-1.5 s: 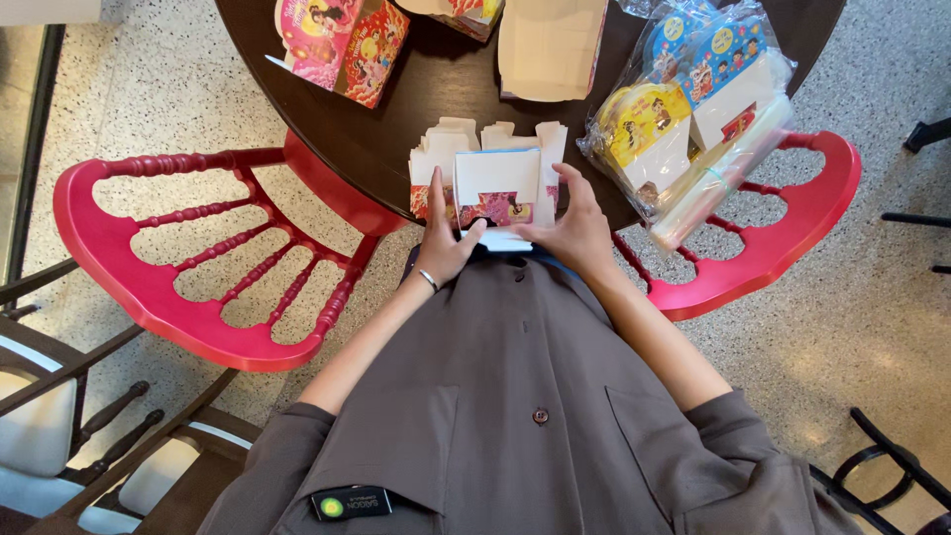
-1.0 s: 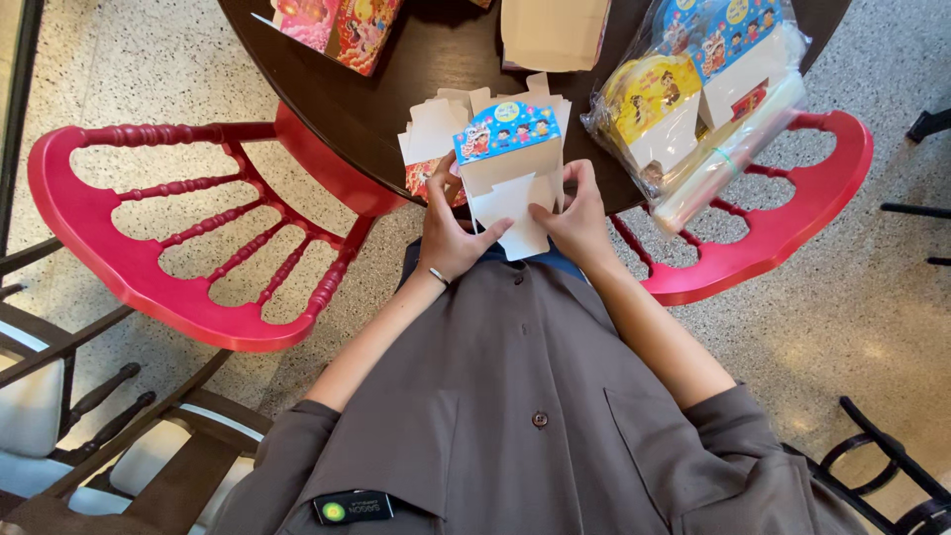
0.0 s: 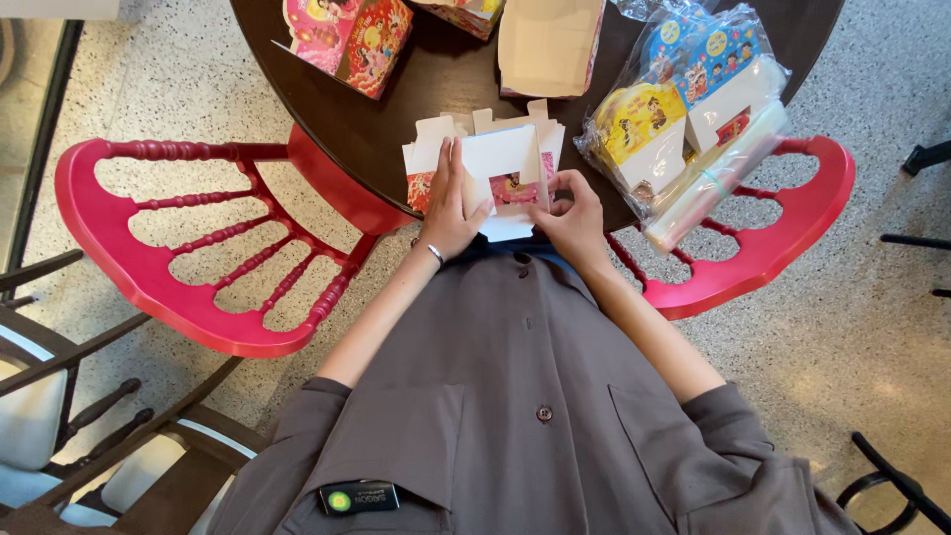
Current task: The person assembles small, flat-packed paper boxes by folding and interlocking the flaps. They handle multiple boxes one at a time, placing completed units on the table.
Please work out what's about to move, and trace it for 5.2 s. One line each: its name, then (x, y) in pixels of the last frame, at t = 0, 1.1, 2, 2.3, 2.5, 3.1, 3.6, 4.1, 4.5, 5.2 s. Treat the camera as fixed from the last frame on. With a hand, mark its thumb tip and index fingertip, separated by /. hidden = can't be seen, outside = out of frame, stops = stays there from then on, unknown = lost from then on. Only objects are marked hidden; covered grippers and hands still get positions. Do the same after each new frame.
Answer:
colorful cartoon paper box: (502, 178) (492, 175) (493, 172) (493, 173) (490, 170) (488, 158) (486, 170) (490, 177) (506, 178) (517, 165)
left hand: (491, 204)/(454, 142) (481, 189)/(438, 139) (489, 187)/(436, 134) (473, 183)/(439, 144) (468, 177)/(437, 141) (481, 194)/(479, 195) (477, 191)/(466, 186) (484, 195)/(443, 150) (506, 195)/(464, 163) (513, 175)/(456, 160)
right hand: (532, 207)/(547, 189) (512, 162)/(526, 113) (513, 169)/(528, 114) (523, 162)/(530, 119) (529, 160)/(539, 122) (520, 185)/(514, 194) (510, 189)/(520, 201) (502, 192)/(530, 197) (530, 200)/(534, 191) (540, 187)/(521, 163)

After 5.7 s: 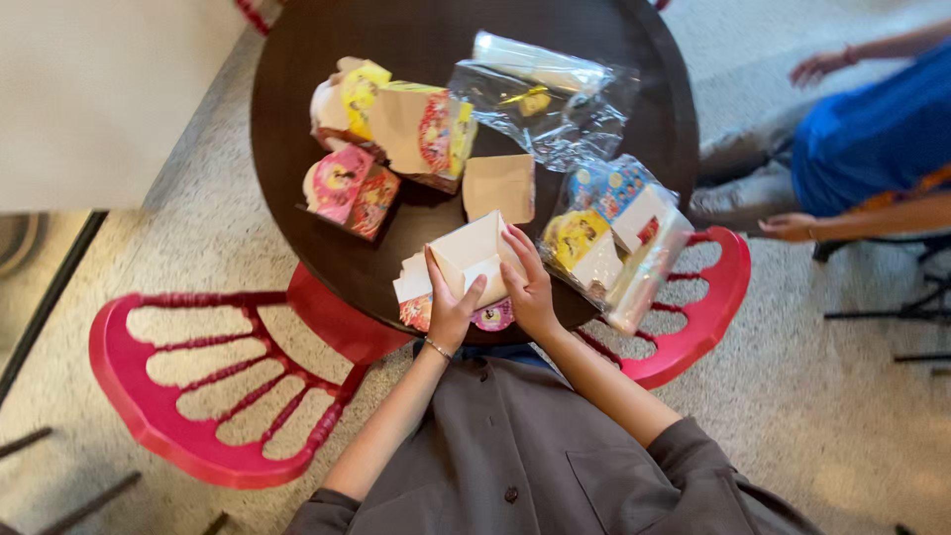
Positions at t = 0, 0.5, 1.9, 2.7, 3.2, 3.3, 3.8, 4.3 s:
colorful cartoon paper box: (474, 262) (536, 233) (354, 294) (410, 205) (375, 224) (386, 222) (435, 234) (429, 233)
left hand: (479, 277)/(431, 245) (543, 269)/(491, 212) (374, 316)/(316, 333) (418, 234)/(353, 207) (380, 246)/(329, 231) (397, 256)/(333, 232) (422, 257)/(393, 230) (414, 253)/(389, 233)
right hand: (505, 269)/(507, 238) (566, 259)/(585, 224) (388, 282)/(362, 244) (441, 203)/(445, 168) (407, 227)/(401, 183) (418, 223)/(414, 183) (450, 240)/(466, 211) (449, 240)/(456, 207)

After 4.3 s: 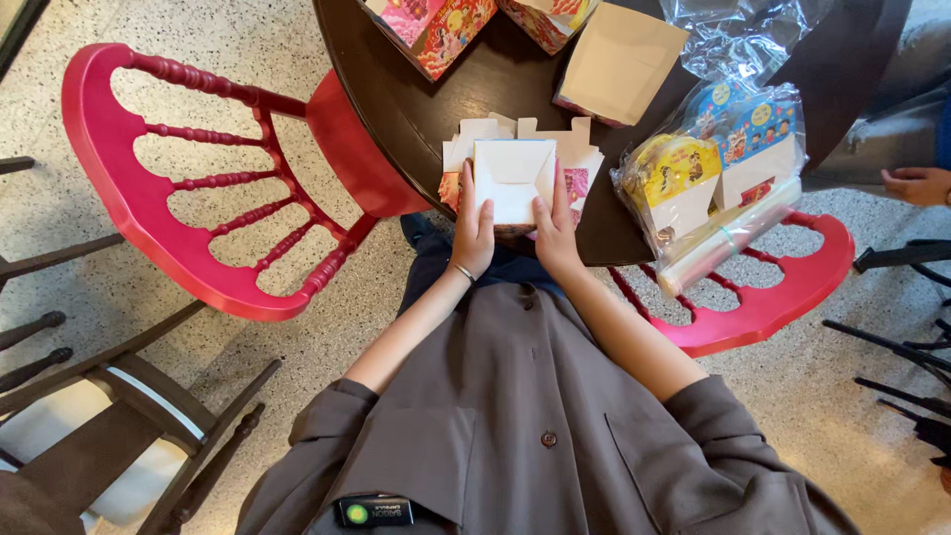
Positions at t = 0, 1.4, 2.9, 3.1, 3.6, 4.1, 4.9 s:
colorful cartoon paper box: (514, 183) (499, 194) (522, 222) (516, 206) (484, 164) outside outside
left hand: (490, 202)/(466, 165) (447, 186)/(478, 152) (491, 190)/(519, 181) (508, 204)/(497, 155) (435, 189)/(417, 123) outside outside
right hand: (536, 200)/(557, 161) (572, 204)/(575, 145) (609, 228)/(580, 206) (587, 220)/(586, 180) (532, 191)/(535, 142) (550, 189)/(533, 170) (613, 147)/(679, 116)

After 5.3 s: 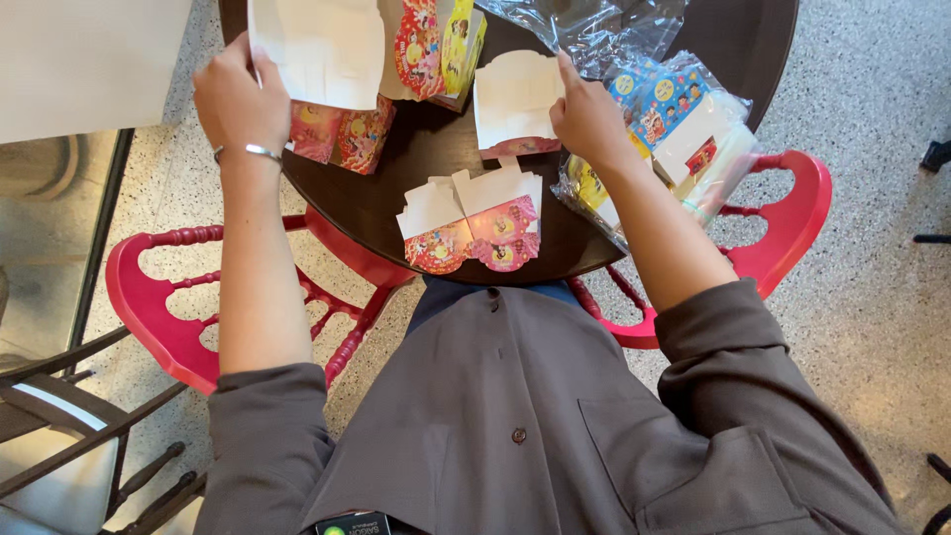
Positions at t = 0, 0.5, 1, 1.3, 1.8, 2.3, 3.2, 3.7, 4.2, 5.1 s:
colorful cartoon paper box: (319, 48) (498, 116) (527, 81) (498, 107) stops
colorful cartoon paper box: (473, 223) (473, 223) (473, 223) (473, 223) (460, 221) (467, 206) (477, 224) (490, 230) (525, 254) (468, 247)
open paper box with red and yellow sides: (519, 103) (555, 79) hidden hidden hidden hidden hidden hidden hidden hidden
left hand: (255, 46)/(265, 35) (456, 147)/(470, 166) (493, 112)/(484, 120) (484, 127)/(447, 121) (440, 258)/(427, 216) (405, 229)/(401, 215) (443, 251)/(388, 182) (471, 251)/(451, 183) (517, 304)/(517, 204) (478, 201)/(538, 230)
right hand: (564, 103)/(567, 52) (559, 101)/(580, 53) (596, 107)/(611, 67) (578, 190)/(578, 169) (478, 251)/(472, 206) (487, 212)/(491, 206) (498, 246)/(516, 192) (553, 259)/(564, 228) (552, 279)/(611, 222) (533, 267)/(553, 267)

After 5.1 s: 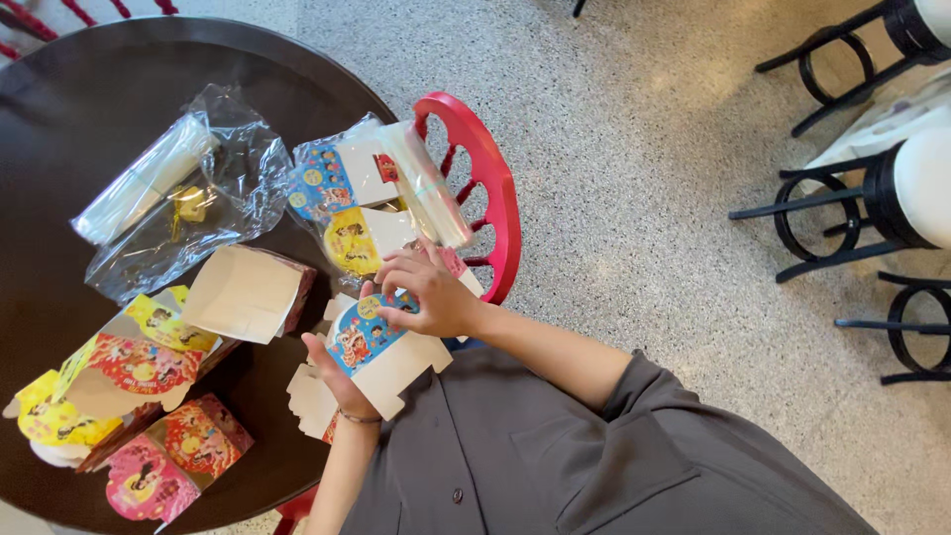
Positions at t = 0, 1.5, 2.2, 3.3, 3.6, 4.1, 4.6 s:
colorful cartoon paper box: (383, 339) (325, 361) (341, 345) (351, 335) (340, 349) (352, 347) (353, 349)
left hand: (301, 337)/(367, 291) (340, 372)/(260, 377) (354, 377)/(316, 361) (329, 330)/(316, 326) (353, 381)/(291, 382) (354, 358)/(313, 372) (359, 357)/(310, 375)
right hand: (385, 316)/(397, 299) (355, 315)/(304, 292) (367, 310)/(338, 313) (368, 319)/(348, 288) (372, 329)/(365, 308) (367, 322)/(373, 314) (350, 326)/(327, 298)

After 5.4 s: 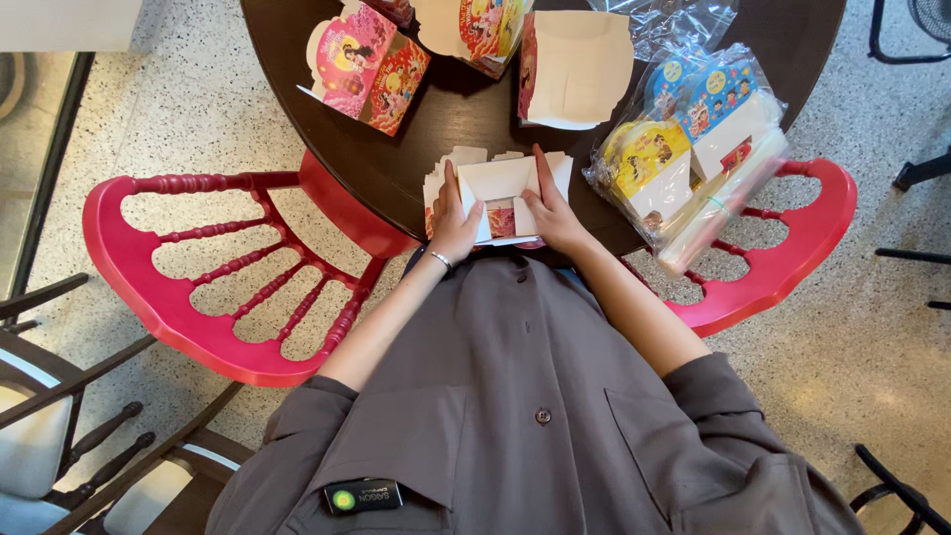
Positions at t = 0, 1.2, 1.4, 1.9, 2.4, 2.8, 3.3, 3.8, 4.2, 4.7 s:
colorful cartoon paper box: (501, 201) (507, 196) (501, 203) (502, 203) (502, 202) (503, 209) (521, 189) (610, 60) (609, 75) (609, 75)
colorful cartoon paper box: (441, 181) (441, 181) (441, 181) (441, 181) (441, 181) (441, 181) (441, 181) (441, 181) (514, 193) (529, 186)
left hand: (481, 203)/(446, 161) (497, 216)/(486, 175) (494, 214)/(482, 176) (503, 222)/(479, 172) (503, 223)/(454, 170) (501, 227)/(457, 173) (493, 204)/(462, 150) (495, 247)/(499, 174) (491, 249)/(501, 181) (480, 218)/(491, 193)
right hand: (523, 192)/(536, 146) (527, 217)/(528, 231) (520, 217)/(528, 230) (515, 208)/(539, 200) (514, 221)/(545, 166) (521, 210)/(547, 162) (575, 195)/(577, 161) (582, 127)/(582, 99) (571, 213)/(581, 190) (562, 209)/(608, 151)

